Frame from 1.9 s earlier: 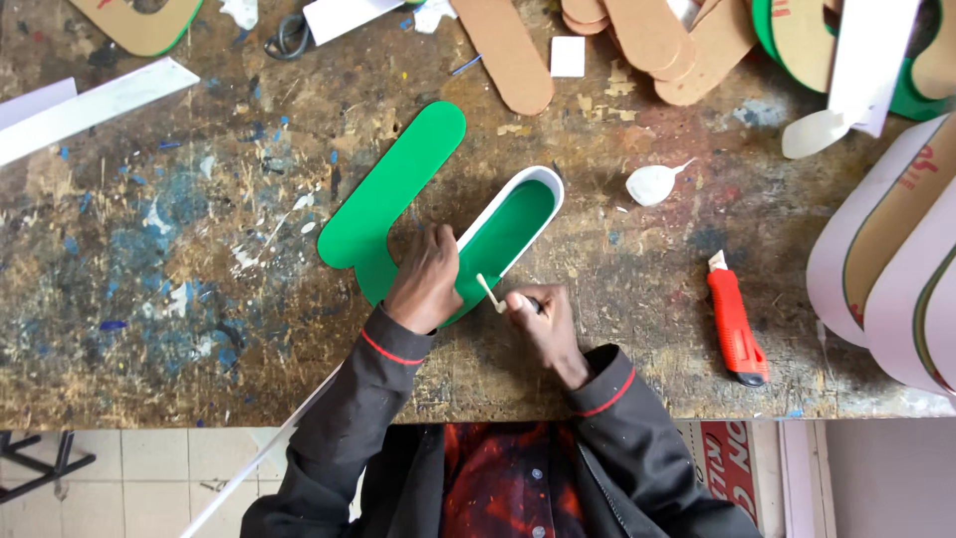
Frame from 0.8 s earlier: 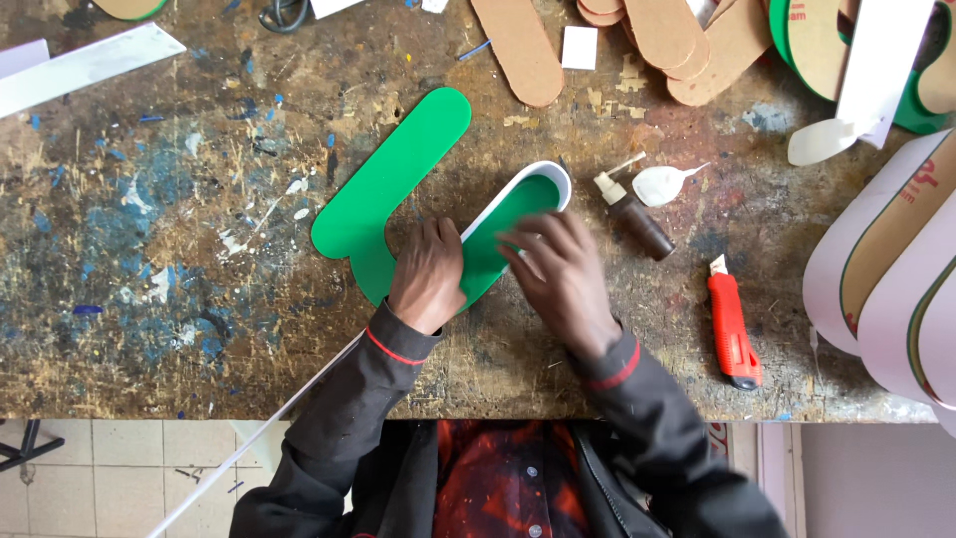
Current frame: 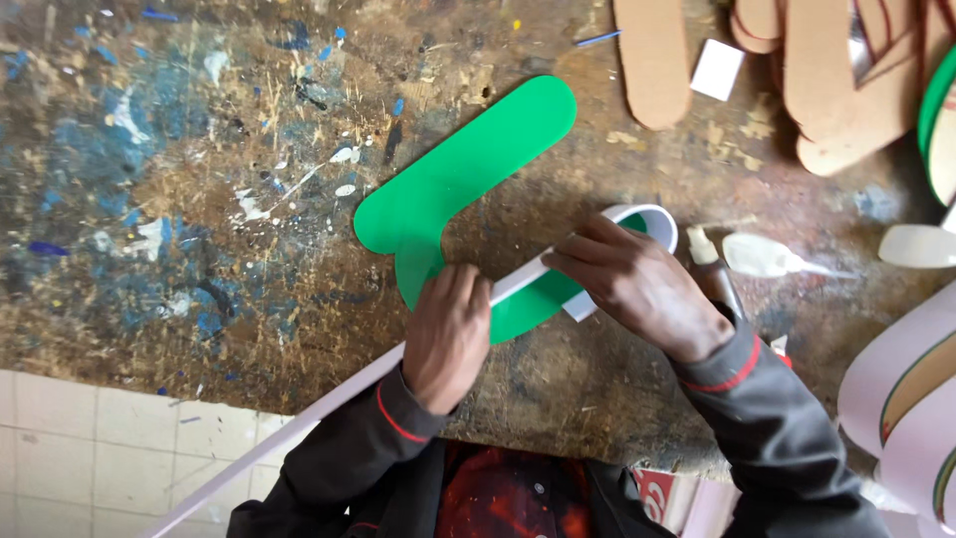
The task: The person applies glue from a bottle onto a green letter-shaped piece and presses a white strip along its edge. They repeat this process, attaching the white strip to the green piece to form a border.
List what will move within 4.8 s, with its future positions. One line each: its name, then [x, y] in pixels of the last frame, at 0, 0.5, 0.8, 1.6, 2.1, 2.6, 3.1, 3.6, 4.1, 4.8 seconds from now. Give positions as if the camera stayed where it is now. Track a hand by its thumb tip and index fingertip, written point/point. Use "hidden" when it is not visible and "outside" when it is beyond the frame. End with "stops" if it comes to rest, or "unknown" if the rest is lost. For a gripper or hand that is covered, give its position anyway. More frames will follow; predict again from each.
long white border strip: [505, 285] [494, 277] [494, 276] [506, 265] [505, 268] [486, 282] [490, 284] [485, 281] [484, 280] [491, 299]
left hand: [480, 302]/[483, 298] [478, 301]/[479, 273] [478, 297]/[479, 275] [491, 275]/[492, 259] [483, 273]/[482, 273] [461, 301]/[465, 278] [465, 310]/[476, 281] [471, 293]/[469, 278] [472, 290]/[467, 281] [462, 301]/[466, 294]
right hand: [564, 271]/[555, 270] [564, 261]/[534, 244] [566, 260]/[534, 242] [554, 254]/[529, 246] [551, 262]/[525, 245] [540, 273]/[517, 250] [541, 272]/[517, 251] [541, 273]/[514, 253] [540, 270]/[514, 253] [848, 286]/[831, 311]

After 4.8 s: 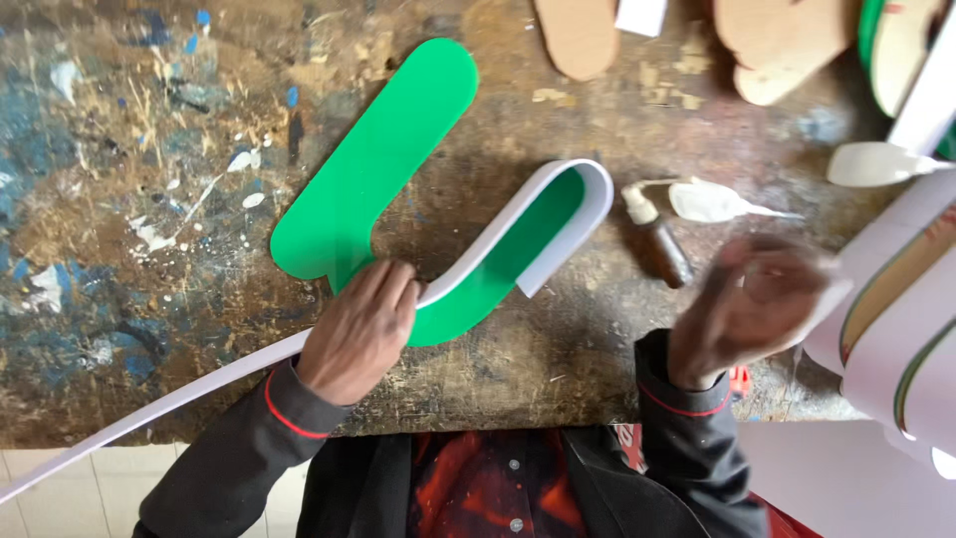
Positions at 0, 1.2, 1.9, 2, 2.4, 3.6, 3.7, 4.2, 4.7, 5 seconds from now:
green U-shaped letter piece: [366, 224] [461, 281] [469, 279] [466, 281] [465, 282] [471, 284] stops
long white border strip: [435, 290] [455, 262] [458, 261] [458, 261] [458, 262] [459, 262] stops
brown spray bottle with white nozzle: [659, 245] [659, 245] [659, 245] [659, 245] [659, 245] [659, 245] [659, 245] [627, 241] [538, 325] [535, 300]
white glue bottle with thin tip: [708, 202] [561, 256] [553, 281] [553, 282] [555, 288] [724, 219] [720, 209] stops
left hand: [404, 298]/[408, 290] [446, 281]/[437, 269] [448, 280]/[440, 270] [449, 280]/[440, 270] [450, 280]/[440, 270] [448, 274]/[443, 275] [444, 273]/[442, 272] [449, 280]/[442, 272] stops
right hand: [778, 231]/[766, 256] [551, 285]/[559, 251] [548, 291]/[585, 281] [546, 291]/[582, 281] [551, 298]/[581, 286] [726, 243]/[778, 254] [722, 234]/[783, 240] [614, 259]/[646, 237] [509, 374]/[541, 333] [506, 345]/[543, 313]

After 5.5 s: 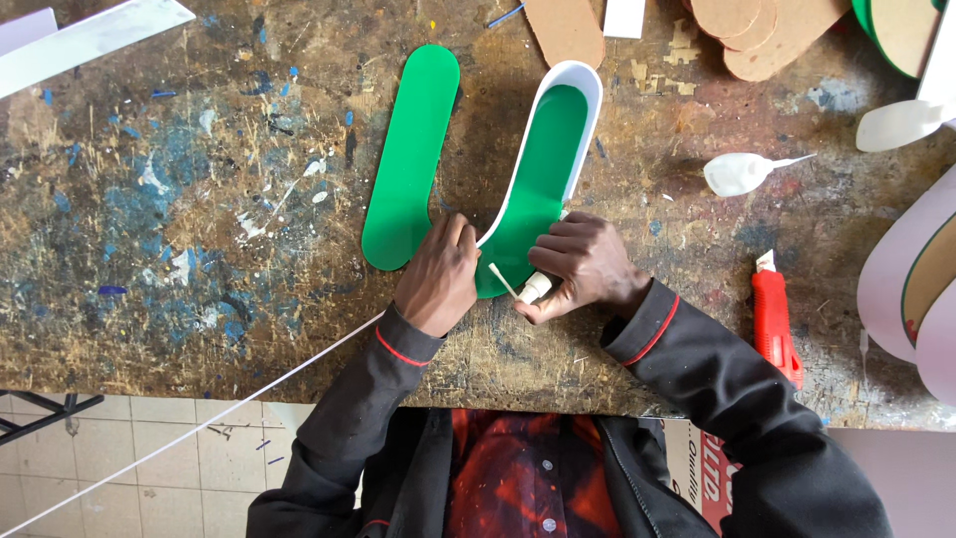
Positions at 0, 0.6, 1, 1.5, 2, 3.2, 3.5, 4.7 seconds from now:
green U-shaped letter piece: [494, 257] [498, 260] [498, 260] [499, 262] [517, 265] [431, 236] [430, 238] [430, 249]
long white border strip: [485, 238] [486, 239] [485, 237] [487, 242] [510, 251] [505, 219] [508, 224] [500, 255]
brown spray bottle with white nozzle: [550, 279] [665, 183] [678, 190] stops
left hand: [474, 258]/[470, 251] [472, 254]/[466, 251] [474, 254]/[467, 247] [477, 255]/[472, 248] [490, 272]/[493, 254] [490, 223]/[492, 237] [491, 224]/[490, 235] [466, 270]/[476, 246]
right hand: [512, 312]/[543, 274] [614, 218]/[679, 178] [524, 269]/[568, 218] [523, 280]/[565, 209] [540, 273]/[569, 195] [512, 230]/[529, 261] [517, 238]/[529, 270] [523, 240]/[536, 278]

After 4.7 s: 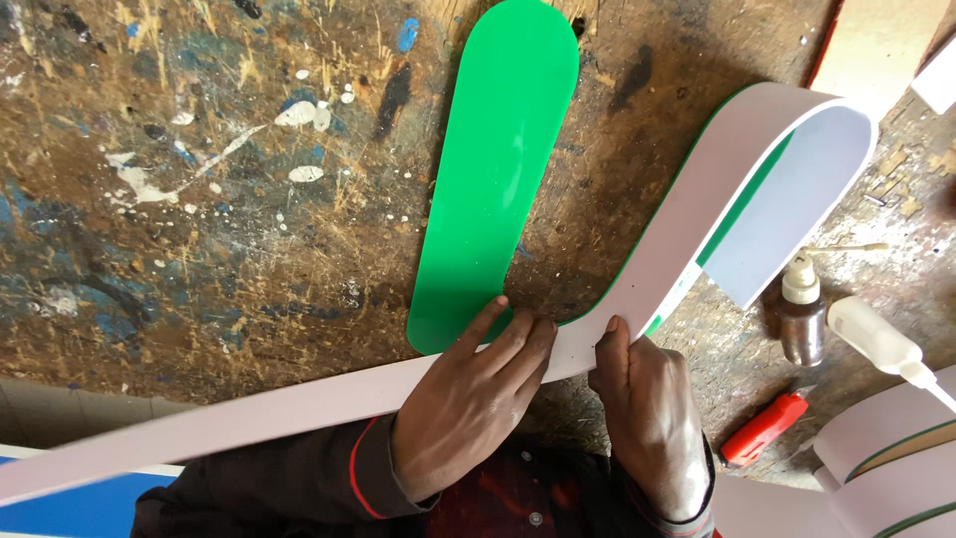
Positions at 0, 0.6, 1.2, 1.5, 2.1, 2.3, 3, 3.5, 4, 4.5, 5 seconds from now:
green U-shaped letter piece: [478, 299] [481, 295] [481, 292] [479, 291] [481, 289] [479, 292] [558, 361] [536, 351] stops
long white border strip: [575, 347] [582, 344] [585, 343] [581, 342] [579, 341] [576, 341] [560, 335] [538, 330] stops
white glue bottle with thin tip: [875, 336] [875, 336] [875, 336] [875, 336] [875, 336] [875, 336] [875, 336] [667, 397] [645, 425] [645, 428] [629, 447]
left hand: [533, 371]/[550, 330] [543, 363]/[553, 325] [555, 354]/[558, 314] [554, 347]/[549, 315] [551, 346]/[551, 318] [552, 348]/[551, 323] [523, 330]/[537, 323] [516, 335]/[521, 324] [521, 343]/[528, 331] [513, 339]/[526, 332] [507, 338]/[525, 335]
right hand: [609, 328]/[604, 381] [614, 325]/[600, 395] [615, 328]/[603, 396] [613, 329]/[605, 398] [610, 327]/[603, 391] [609, 324]/[606, 391] [886, 367]/[931, 403] [675, 422]/[704, 399] [646, 437]/[673, 429] [646, 436]/[671, 425] [628, 451]/[652, 438]

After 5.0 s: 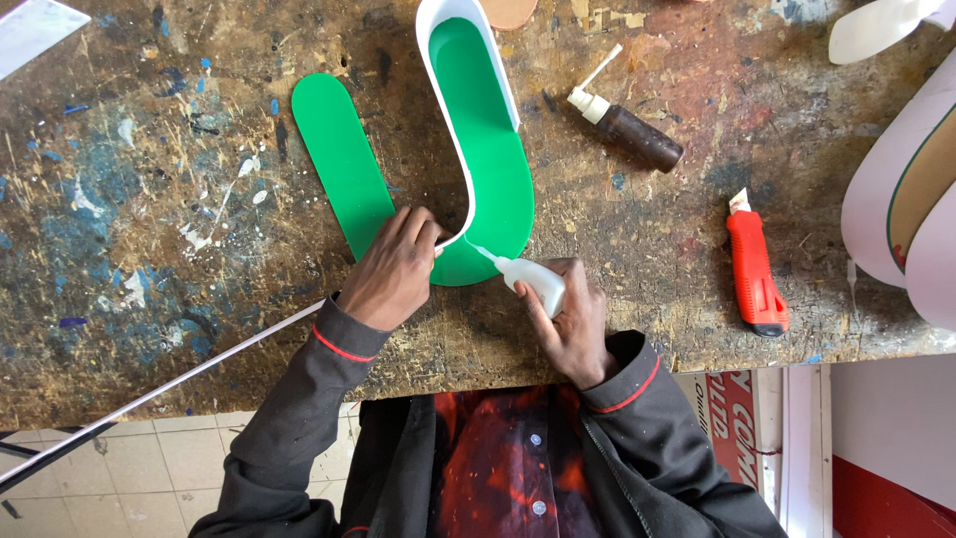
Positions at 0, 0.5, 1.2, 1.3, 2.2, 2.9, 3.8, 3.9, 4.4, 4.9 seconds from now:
brown spray bottle with white nozzle: [636, 136] [636, 136] [636, 136] [636, 136] [602, 145] [519, 259] [522, 252] [524, 251] [582, 208] [702, 123]
white glue bottle with thin tip: [535, 284] [532, 280] [525, 282] [543, 278] [670, 2] stops
right hand: [524, 279]/[542, 263] [522, 280]/[541, 262] [518, 284]/[536, 266] [541, 279]/[558, 265] [576, 181]/[604, 146] [476, 298]/[516, 257] [480, 287]/[518, 253] [482, 280]/[519, 251] [515, 236]/[558, 213] [484, 288]/[530, 205]

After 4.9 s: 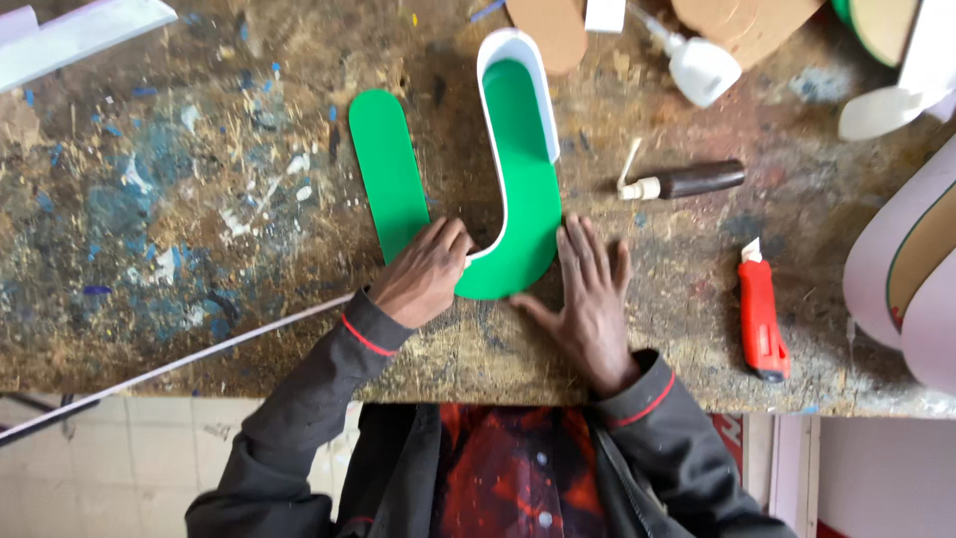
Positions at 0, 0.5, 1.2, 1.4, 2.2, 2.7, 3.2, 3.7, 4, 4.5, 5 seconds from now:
green U-shaped letter piece: [484, 278] [505, 275] [542, 225] [544, 213] [523, 151] [527, 150] [523, 149] [527, 152] [529, 154] [535, 159] [535, 164]
long white border strip: [476, 256] [498, 254] [530, 213] [531, 206] [531, 208] [521, 221] [516, 220] [520, 226] [520, 228] stops
left hand: [444, 264]/[460, 259] [465, 271]/[480, 258] [509, 241]/[511, 230] [507, 225]/[515, 228] [516, 199]/[510, 214] [490, 227]/[492, 207] [484, 225]/[489, 213] [486, 224]/[490, 217] [485, 221]/[488, 215] [484, 229]/[488, 215] [488, 232]/[491, 218]
right hand: [506, 306]/[559, 234] [568, 238]/[592, 193] [554, 247]/[582, 120] [549, 223]/[565, 157] [544, 225]/[561, 258] [542, 218]/[540, 269] [542, 217]/[543, 265] [546, 224]/[546, 275] stops

